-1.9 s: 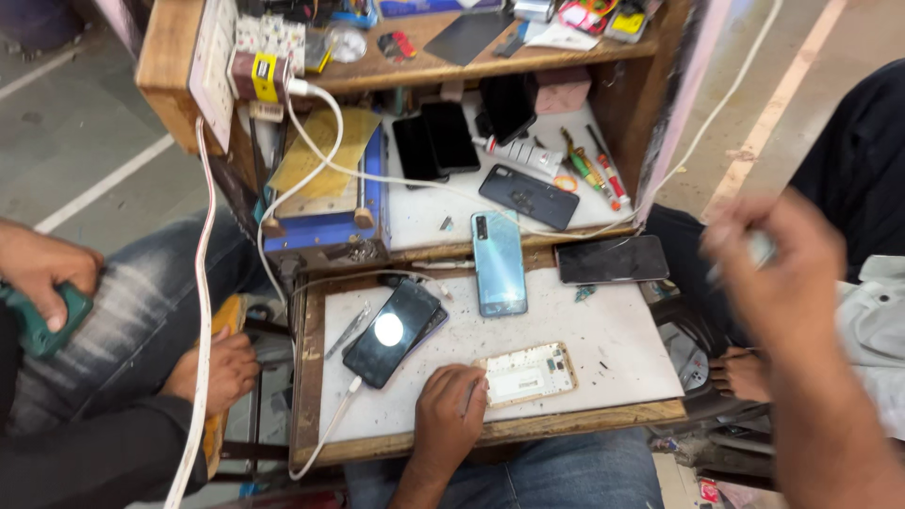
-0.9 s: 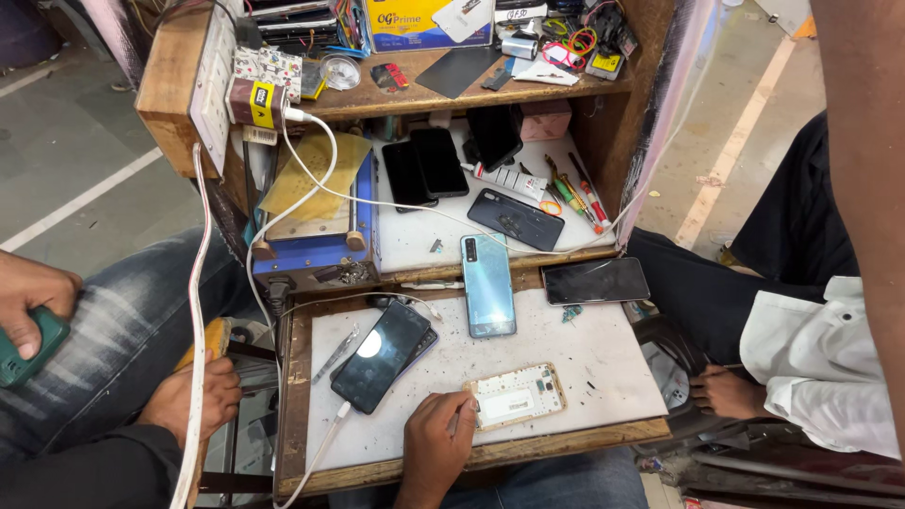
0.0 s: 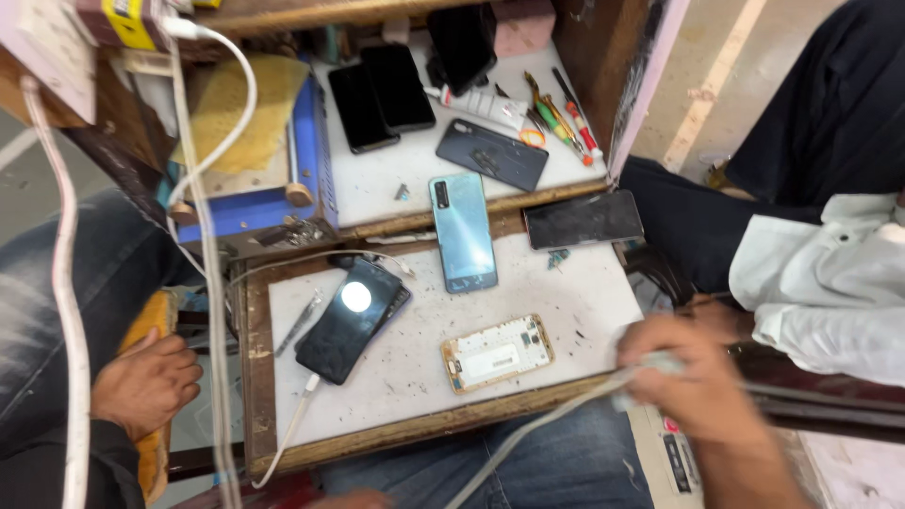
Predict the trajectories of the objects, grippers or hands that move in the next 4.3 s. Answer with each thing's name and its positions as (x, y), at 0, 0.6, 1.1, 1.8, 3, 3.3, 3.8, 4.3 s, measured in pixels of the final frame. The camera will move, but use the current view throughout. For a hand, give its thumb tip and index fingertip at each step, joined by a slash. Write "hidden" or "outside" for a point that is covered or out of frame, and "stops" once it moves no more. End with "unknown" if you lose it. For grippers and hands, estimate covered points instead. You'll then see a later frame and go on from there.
white and gold opened phone: (496, 352) (496, 352) (500, 356) (499, 358) (495, 358) (501, 355) (466, 375) (466, 375)
pale grey-green cloth: (651, 370) (514, 441) hidden hidden (581, 445) (591, 412) (519, 415) hidden
white charging cable: (223, 396) (238, 405) (218, 406) (224, 404) (229, 423) stops
left hand: (179, 336)/(141, 319) (456, 438)/(460, 419) (427, 386)/(424, 379) (431, 392)/(427, 386) (454, 388)/(441, 342) (494, 400)/(487, 346) (428, 407)/(404, 367) (500, 439)/(500, 425)
right hand: (629, 378)/(627, 360) (482, 430)/(481, 436) (545, 379)/(548, 335) (545, 381)/(543, 340) (585, 460)/(570, 429) (585, 423)/(571, 407) (514, 424)/(499, 384) (546, 362)/(479, 353)

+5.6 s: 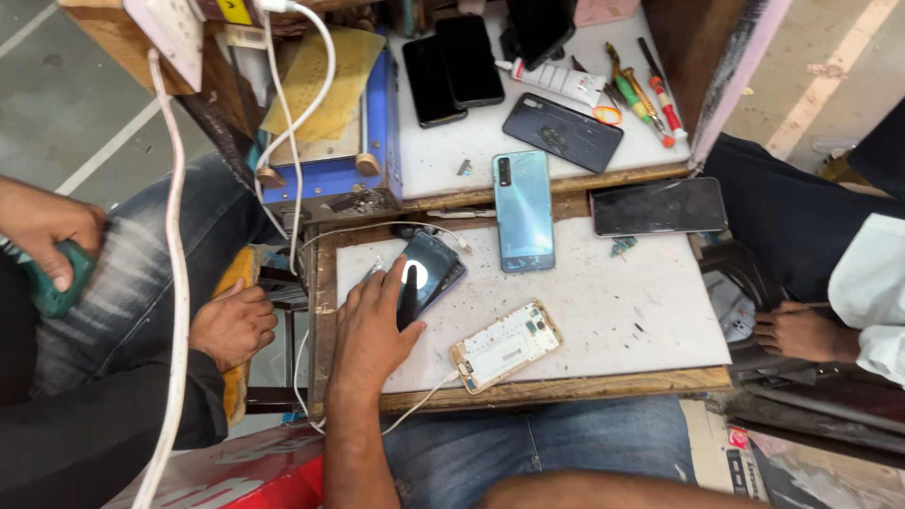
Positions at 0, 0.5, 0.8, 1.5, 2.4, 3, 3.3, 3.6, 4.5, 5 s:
white and gold opened phone: (505, 346) (505, 346) (505, 346) (518, 337) (306, 342) (344, 307) stops
black phone with orange flex cable: (417, 279) (501, 282) (605, 282) (610, 289) (610, 289) (610, 289) (567, 301) stops
purple phone back housing: (451, 276) (518, 298) (618, 309) (626, 320) (626, 320) (626, 320) (580, 329) (580, 326) (582, 324) (572, 294)
pale grey-green cloth: hidden hidden hidden hidden (687, 345) (698, 338) (681, 296) (665, 256) (611, 122) (626, 122)
left hand: (424, 329)/(398, 259) (479, 333)/(478, 250) (568, 321)/(614, 257) (511, 394)/(501, 340) (340, 374)/(285, 355) (424, 321)/(397, 288) (545, 361)/(531, 288) (537, 353)/(530, 282) (543, 350)/(528, 280) (538, 326)/(529, 283)
right hand: outside outside outside (512, 497)/(505, 498) (662, 348)/(654, 327) (658, 341)/(688, 262) (614, 338)/(627, 260) (627, 327)/(647, 253) (605, 150)/(604, 103) (629, 319)/(633, 276)

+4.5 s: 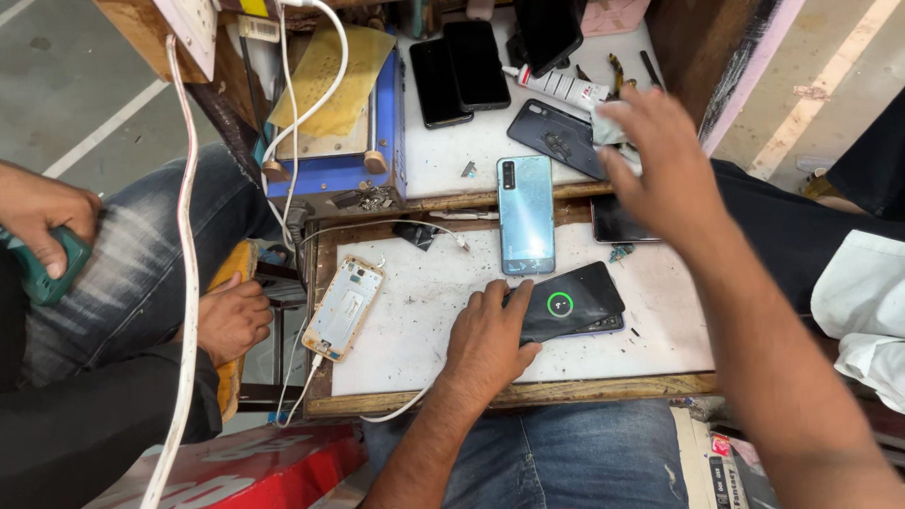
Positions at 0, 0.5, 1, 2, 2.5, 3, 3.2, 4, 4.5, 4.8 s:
black phone with orange flex cable: (564, 303) (564, 299) (425, 290) (425, 322) (462, 347) (460, 343) (469, 343) (487, 338) stops
purple phone back housing: (583, 327) (593, 294) stops
left hand: (537, 352)/(525, 282) (534, 328)/(526, 286) (390, 324)/(382, 308) (394, 351)/(392, 337) (435, 391)/(448, 376) (428, 382)/(412, 330) (432, 377)/(424, 320) (480, 366)/(477, 336) (432, 307)/(424, 287) (456, 239)/(442, 251)
right hand: (606, 157)/(608, 111) (623, 324)/(629, 282) (501, 427)/(489, 371) (512, 266)/(496, 236) (561, 364)/(536, 348) (602, 363)/(578, 353) (601, 364)/(578, 356) (527, 346)/(532, 338) (781, 351)/(790, 356) (670, 384)/(683, 361)

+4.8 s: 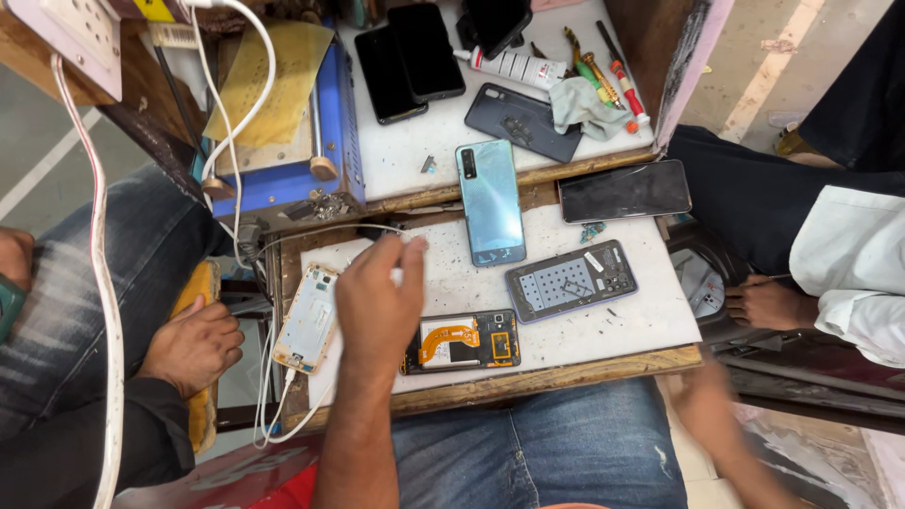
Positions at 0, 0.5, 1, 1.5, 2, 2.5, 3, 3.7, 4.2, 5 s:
red screwdriver: (625, 82) (621, 80) (632, 104) (526, 139) (384, 336) (500, 301) (485, 293) (429, 308) (434, 309) (436, 309)
left hand: (424, 239)/(412, 253) (635, 79)/(633, 99) (647, 87)/(649, 104) (523, 149)/(514, 136) (393, 332)/(364, 313) (516, 301)/(488, 270) (497, 296)/(461, 268) (447, 299)/(400, 285) (454, 300)/(411, 284) (458, 302)/(415, 285)
right hand: (659, 359)/(670, 335) (565, 351)/(572, 318) (536, 305)/(539, 272) (579, 274)/(578, 258) (659, 282)/(646, 276) (656, 295)/(640, 283) (610, 320)/(592, 312) (501, 353)/(497, 315) (495, 354)/(489, 314) (518, 344)/(513, 307)

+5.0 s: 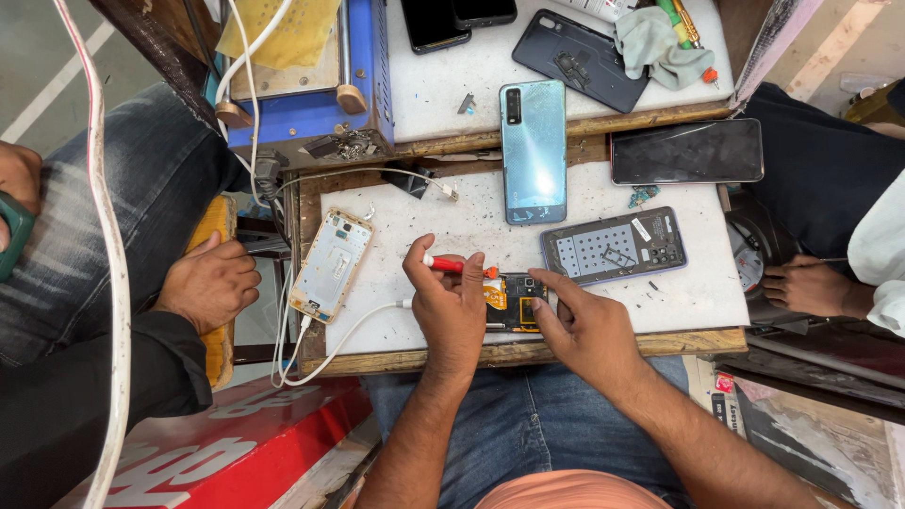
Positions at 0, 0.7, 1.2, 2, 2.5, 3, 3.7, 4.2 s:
red screwdriver: (458, 266) (456, 266) (458, 269) (484, 270) (502, 270) (526, 261) (559, 249) (549, 244)
left hand: (479, 258)/(435, 237) (477, 257)/(428, 239) (481, 264)/(434, 244) (513, 279)/(525, 240) (503, 270)/(513, 238) (504, 277)/(515, 246) (575, 262)/(557, 223) (559, 249)/(535, 213)
right hand: (538, 307)/(536, 269) (533, 307)/(531, 273) (537, 307)/(534, 274) (546, 369)/(542, 336) (632, 264)/(642, 230) (591, 328)/(588, 296) (550, 292)/(546, 257) (552, 296)/(545, 260)

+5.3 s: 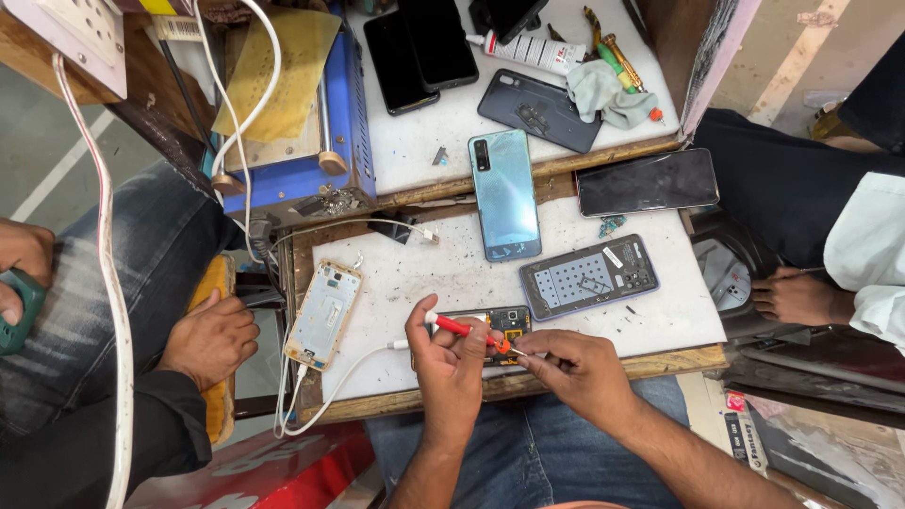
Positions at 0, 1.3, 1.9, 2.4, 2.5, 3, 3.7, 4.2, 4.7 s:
red screwdriver: (470, 331) (456, 356) (471, 363) (455, 358) (447, 352) (446, 358) (460, 352) stops
left hand: (479, 327)/(439, 296) (476, 353)/(440, 339) (491, 362)/(462, 348) (472, 355)/(426, 334) (467, 352)/(420, 329) (465, 355)/(416, 334) (478, 349)/(432, 327) stops
right hand: (526, 363)/(523, 344) (527, 357)/(518, 326) (539, 354)/(517, 334) (513, 370)/(510, 349) (510, 374)/(508, 356) (508, 374)/(508, 360) (520, 360)/(514, 345) (519, 376)/(507, 357) (524, 366)/(515, 350)

